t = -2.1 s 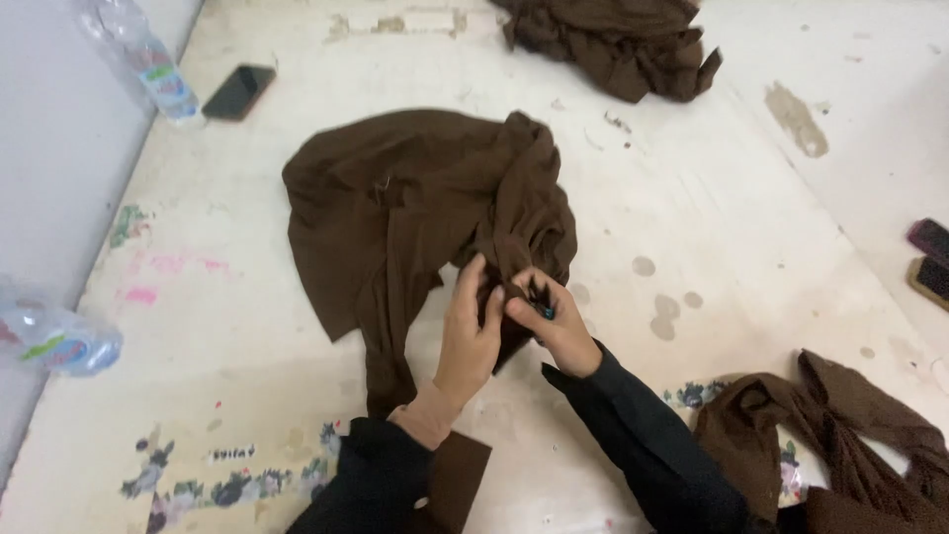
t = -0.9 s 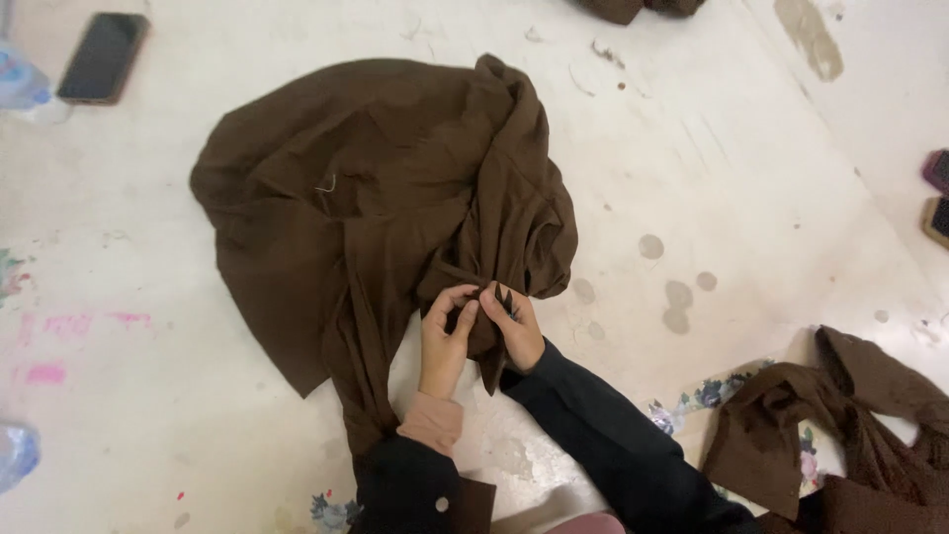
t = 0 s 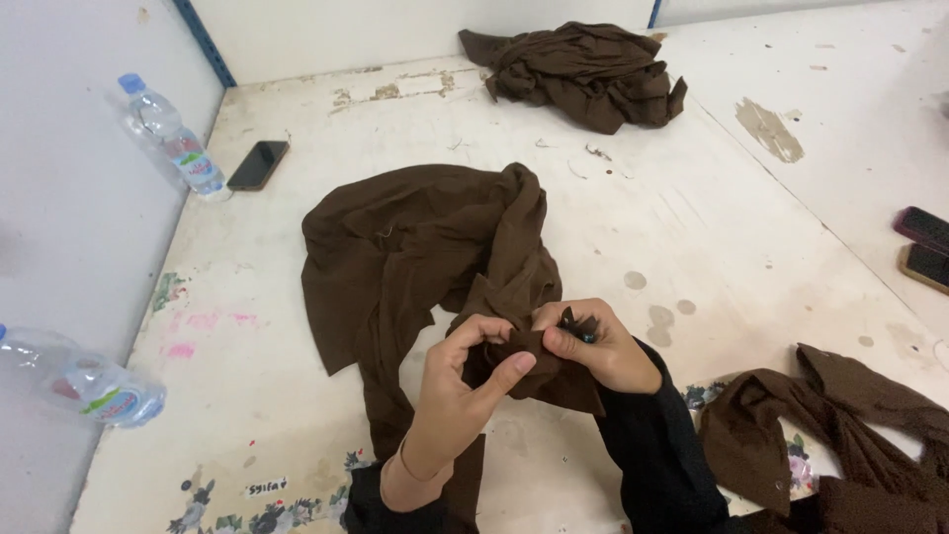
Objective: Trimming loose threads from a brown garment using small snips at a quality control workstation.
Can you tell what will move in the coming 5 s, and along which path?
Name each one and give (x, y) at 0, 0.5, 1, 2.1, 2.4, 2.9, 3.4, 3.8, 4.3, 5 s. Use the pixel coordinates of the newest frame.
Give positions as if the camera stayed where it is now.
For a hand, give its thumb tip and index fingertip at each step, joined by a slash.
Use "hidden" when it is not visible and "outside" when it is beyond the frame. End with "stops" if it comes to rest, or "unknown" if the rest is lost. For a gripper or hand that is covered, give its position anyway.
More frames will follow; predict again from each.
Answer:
brown shirt: (437, 267) (447, 258) (441, 252) (438, 254) (436, 255) (441, 247) (441, 247) (440, 250) (435, 244) (423, 254)
black and teal thread snips: (578, 328) (596, 327) (565, 322) (594, 282) (602, 271) (607, 261) (604, 267) (617, 262) (573, 291) (581, 298)
left hand: (528, 354)/(517, 347) (513, 328)/(520, 337) (506, 324)/(505, 350) (445, 284)/(443, 306) (465, 286)/(437, 306) (458, 301)/(451, 248) (480, 301)/(449, 239) (467, 292)/(463, 258) (516, 303)/(529, 291) (439, 261)/(439, 264)
right hand: (541, 332)/(540, 356) (559, 319)/(547, 327) (519, 329)/(519, 313) (557, 275)/(555, 292) (565, 262)/(557, 279) (592, 230)/(592, 265) (596, 233)/(571, 236) (572, 235)/(581, 224) (544, 292)/(528, 291) (557, 278)/(518, 276)

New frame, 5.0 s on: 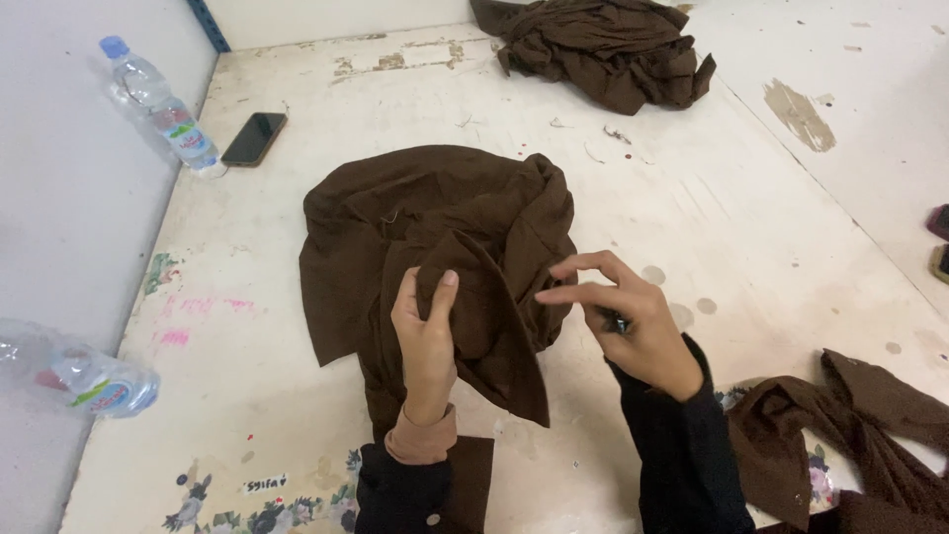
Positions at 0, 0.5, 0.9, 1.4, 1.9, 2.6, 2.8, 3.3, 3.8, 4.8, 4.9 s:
brown shirt: (433, 260) (433, 255) (434, 255) (442, 247) (442, 250) (436, 251) (440, 251) (432, 247) (431, 251) (457, 264) (461, 268)
black and teal thread snips: (614, 320) (562, 345) (583, 347) (594, 317) (584, 312) (580, 321) (574, 315) (613, 277) (586, 287) (649, 320) (652, 321)
left hand: (451, 268)/(451, 270) (448, 267)/(450, 251) (478, 283)/(488, 273) (520, 305)/(526, 316) (530, 307)/(526, 293) (523, 308)/(514, 299) (519, 317)/(516, 305) (481, 300)/(470, 315) (477, 291)/(501, 296) (482, 314)/(479, 352) (487, 319)/(484, 358)
right hand: (586, 294)/(542, 293) (533, 338)/(515, 339) (554, 361)/(541, 358) (545, 298)/(545, 294) (538, 294)/(534, 288) (546, 286)/(533, 302) (521, 301)/(522, 324) (570, 260)/(565, 240) (525, 293)/(531, 251) (577, 318)/(599, 334) (583, 317)/(603, 333)

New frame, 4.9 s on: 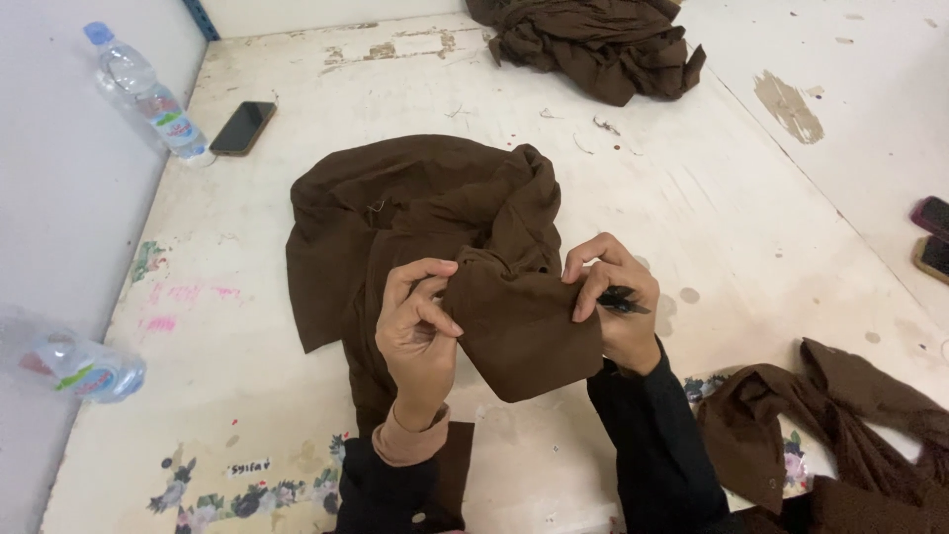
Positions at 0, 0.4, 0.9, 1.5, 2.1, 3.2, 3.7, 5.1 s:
brown shirt: (434, 249) (458, 263) (469, 271) (436, 261) (395, 245) (421, 242) (418, 251) (427, 254)
black and teal thread snips: (620, 301) (642, 311) (667, 311) (619, 306) (540, 313) (562, 342) (621, 273) (597, 322)
left hand: (459, 299)/(455, 337) (481, 323)/(475, 367) (494, 353)/(483, 374) (413, 374)/(416, 365) (465, 297)/(435, 274) (495, 330)/(472, 361) (465, 329)/(466, 276) (499, 337)/(505, 335)
right hand: (553, 298)/(573, 314) (580, 302)/(606, 331) (602, 301)/(631, 327) (583, 290)/(544, 268) (479, 317)/(497, 304) (496, 340)/(502, 330) (577, 253)/(562, 234) (561, 293)/(550, 314)

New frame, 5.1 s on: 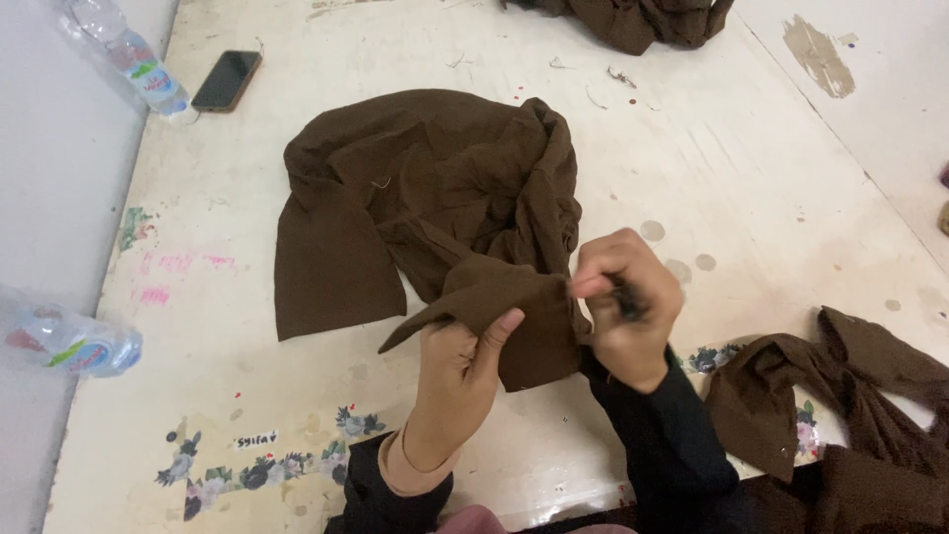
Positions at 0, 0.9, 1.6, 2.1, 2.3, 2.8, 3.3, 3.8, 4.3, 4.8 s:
black and teal thread snips: (627, 298) (591, 351) (663, 276) (664, 238) (637, 298) (594, 279) (626, 265) (580, 311) (598, 318) (613, 315)
left hand: (517, 314)/(523, 311) (491, 314)/(487, 300) (527, 302)/(424, 227) (480, 286)/(501, 254) (499, 313)/(496, 260) (508, 327)/(492, 262) (410, 279)/(348, 266) (505, 285)/(509, 271) (496, 291)/(510, 313) (513, 313)/(524, 314)
right hand: (587, 266)/(575, 289) (520, 331)/(514, 317) (614, 264)/(609, 278) (608, 213)/(612, 180) (575, 292)/(558, 283) (553, 262)/(539, 278) (586, 243)/(570, 277) (526, 306)/(536, 313) (538, 311)/(535, 327) (563, 302)/(547, 320)

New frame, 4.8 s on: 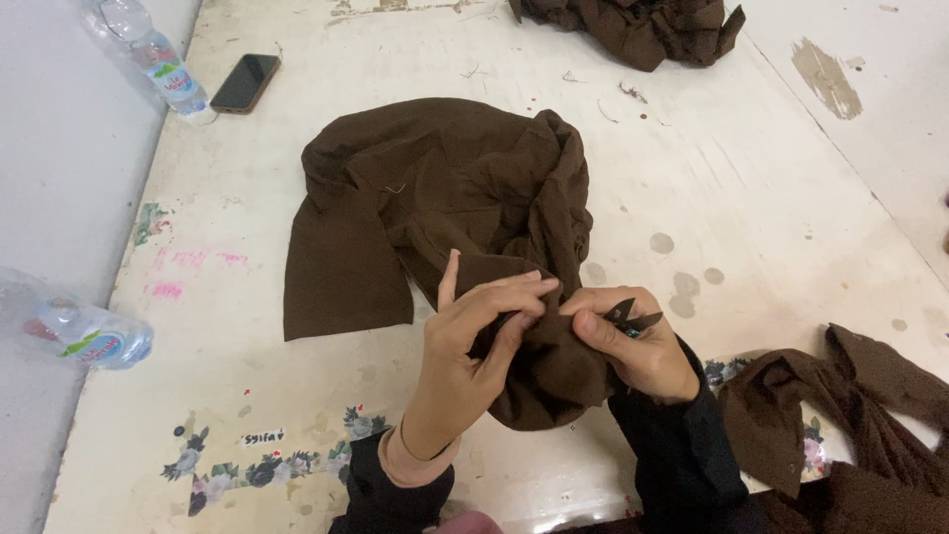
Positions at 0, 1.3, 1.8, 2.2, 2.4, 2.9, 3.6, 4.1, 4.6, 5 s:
brown shirt: (448, 223) (465, 225) (459, 228) (452, 230) (443, 225) (428, 211) (393, 253) (409, 311) (427, 340) (433, 327)
black and teal thread snips: (629, 320) (673, 319) (584, 338) (670, 298) (688, 272) (581, 291) (600, 288) (838, 277) (687, 296) (603, 342)
left hand: (534, 313)/(545, 314) (539, 342)/(546, 354) (543, 348)/(531, 367) (445, 314)/(432, 338) (178, 284)/(88, 287) (329, 314)/(326, 299) (379, 338)/(353, 302) (192, 325)/(188, 300) (377, 290)/(366, 264) (543, 354)/(547, 372)
right hand: (580, 306)/(563, 324) (612, 304)/(618, 316) (571, 349)/(567, 311) (640, 286)/(638, 253) (634, 234)/(675, 193) (586, 303)/(571, 278) (572, 282)/(592, 255) (829, 236)/(823, 240) (632, 281)/(637, 263) (587, 351)/(587, 337)

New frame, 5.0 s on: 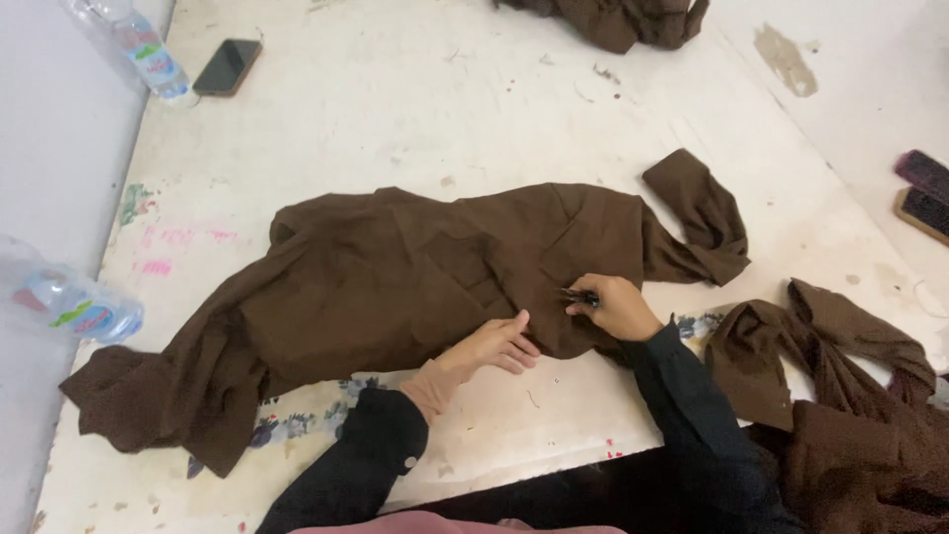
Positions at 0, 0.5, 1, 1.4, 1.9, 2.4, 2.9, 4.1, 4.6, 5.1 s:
brown shirt: (423, 289) (376, 282) (370, 256) (375, 258) (370, 264) (365, 262) (361, 258) (364, 248) (375, 239) (393, 244)
black and teal thread snips: (583, 298) (616, 210) (609, 230) (583, 243) (594, 244) (555, 230) (558, 228) (644, 171) (619, 201) (602, 214)
left hand: (527, 309)/(532, 331) (509, 236)/(511, 206) (492, 238)/(506, 216) (504, 249)/(500, 222) (503, 234)/(495, 227) (500, 234)/(492, 226) (498, 231)/(494, 224) (410, 205)/(405, 180) (419, 221)/(401, 194) (477, 265)/(490, 221)
right hand: (568, 307)/(568, 295) (556, 230)/(559, 174) (563, 213)/(558, 193) (537, 217)/(540, 204) (550, 236)/(553, 264) (539, 242)/(551, 216) (542, 237)/(552, 213) (624, 147)/(616, 118) (573, 185)/(581, 206) (544, 198)/(550, 196)

